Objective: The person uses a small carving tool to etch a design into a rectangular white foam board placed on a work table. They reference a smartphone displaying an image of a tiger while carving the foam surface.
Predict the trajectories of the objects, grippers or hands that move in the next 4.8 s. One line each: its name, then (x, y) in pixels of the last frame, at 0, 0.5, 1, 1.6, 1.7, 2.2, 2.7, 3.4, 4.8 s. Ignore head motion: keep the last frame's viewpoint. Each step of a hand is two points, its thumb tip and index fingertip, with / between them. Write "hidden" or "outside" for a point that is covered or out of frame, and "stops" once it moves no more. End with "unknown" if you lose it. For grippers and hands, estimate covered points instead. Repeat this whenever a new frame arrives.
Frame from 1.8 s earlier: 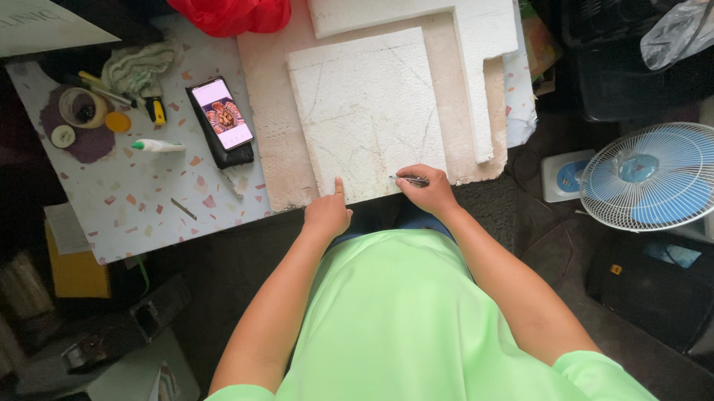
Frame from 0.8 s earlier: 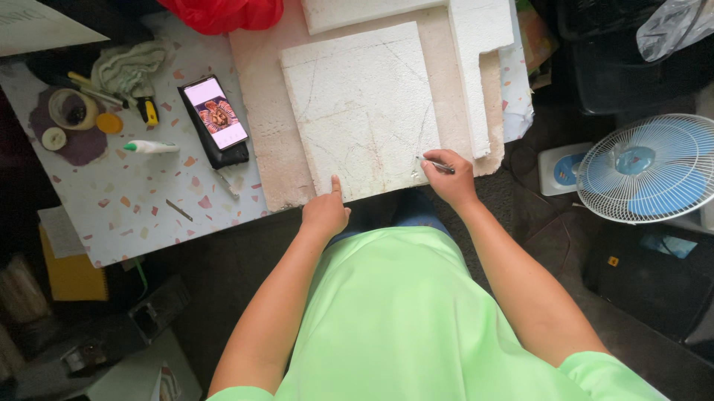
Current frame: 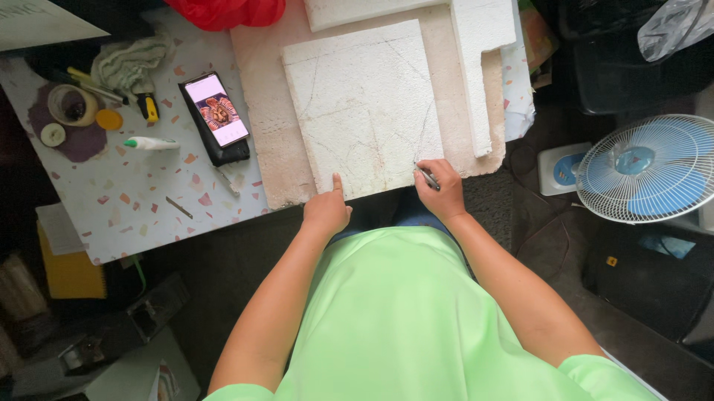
small pen-like carving tool: (428, 177) (433, 169) (428, 174) (430, 176) (430, 172) (425, 177) (423, 182) (415, 166) (375, 98)
left hand: (351, 210)/(334, 178) (352, 211)/(334, 179) (351, 211)/(334, 178) (351, 211)/(334, 178) (350, 211)/(333, 178) (350, 211)/(333, 179) (350, 211)/(333, 179) (352, 207)/(335, 178) (357, 193)/(347, 179)
right hand: (417, 173)/(417, 166) (423, 166)/(427, 158) (417, 171)/(420, 165) (418, 172)/(420, 167) (418, 169)/(420, 163) (415, 173)/(417, 169) (413, 178)/(415, 173) (401, 165)/(402, 159) (367, 103)/(366, 92)

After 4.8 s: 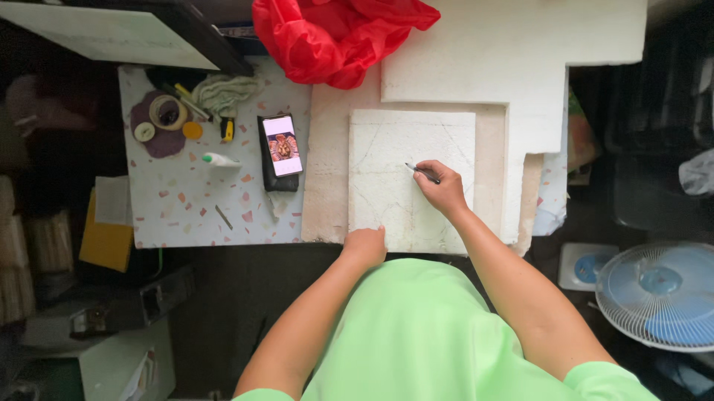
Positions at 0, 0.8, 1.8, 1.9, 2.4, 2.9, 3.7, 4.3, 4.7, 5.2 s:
small pen-like carving tool: (424, 173) (420, 177) (421, 174) (421, 176) (420, 181) (421, 175) (420, 180) (458, 165) (422, 180) (418, 181)
left hand: (386, 249)/(380, 232) (381, 253)/(382, 231) (384, 255)/(382, 232) (384, 254)/(382, 232) (384, 254)/(382, 232) (382, 255)/(382, 232) (382, 255)/(382, 232) (384, 253)/(380, 230) (376, 246)/(371, 217) (373, 245)/(370, 217)
right hand: (416, 176)/(417, 166) (414, 180)/(414, 171) (412, 179)/(413, 170) (413, 180)/(413, 171) (411, 184)/(411, 176) (412, 178)/(413, 169) (413, 183)/(413, 174) (453, 164)/(456, 157) (416, 184)/(416, 172) (411, 185)/(411, 175)

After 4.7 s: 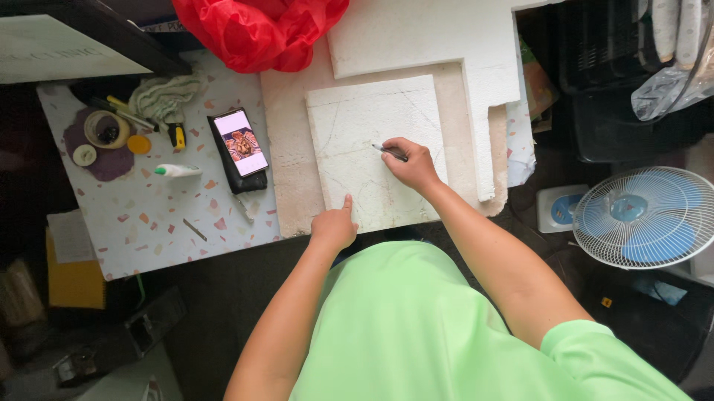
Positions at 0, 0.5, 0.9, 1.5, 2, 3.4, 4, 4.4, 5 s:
small pen-like carving tool: (390, 151) (388, 153) (388, 153) (389, 151) (389, 152) (391, 151) (391, 155) (390, 158) (388, 169)
right hand: (386, 157)/(384, 145) (381, 159)/(379, 149) (381, 158)/(379, 148) (381, 157)/(381, 147) (382, 156)/(380, 146) (384, 157)/(382, 147) (384, 159)/(382, 151) (383, 162)/(381, 153) (380, 174)/(378, 166)

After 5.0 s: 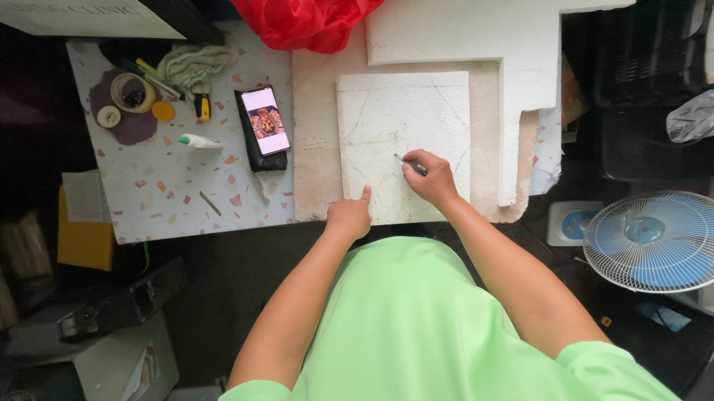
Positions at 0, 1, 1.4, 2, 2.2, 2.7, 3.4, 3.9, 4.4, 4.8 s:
right hand: (403, 168)/(401, 159) (407, 154)/(406, 144) (403, 170)/(403, 162) (403, 166)/(403, 158) (405, 159)/(405, 150) (405, 162)/(405, 153) (401, 172)/(402, 163) stops

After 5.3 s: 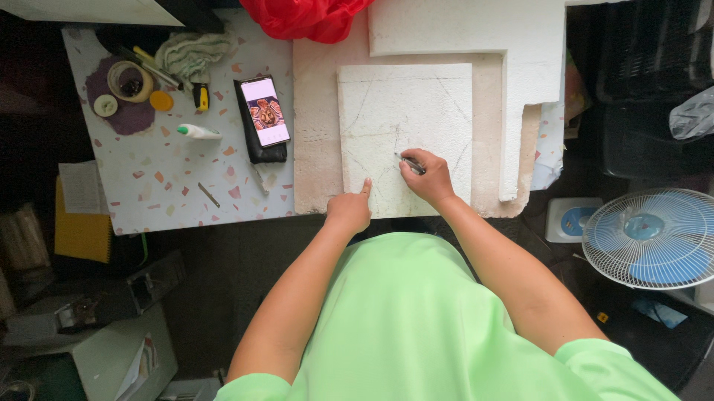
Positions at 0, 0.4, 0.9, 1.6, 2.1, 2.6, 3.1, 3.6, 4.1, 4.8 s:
small pen-like carving tool: (411, 163) (412, 158) (410, 163) (407, 172) (406, 174) (404, 177) (402, 181) (396, 188) (426, 162) (409, 169)
right hand: (401, 165)/(401, 157) (402, 162)/(403, 152) (401, 165)/(401, 156) (397, 173)/(398, 165) (396, 175)/(398, 167) (395, 176)/(397, 168) (393, 180)/(395, 172) (386, 188)/(387, 179) (414, 164)/(414, 154) (401, 173)/(398, 165)

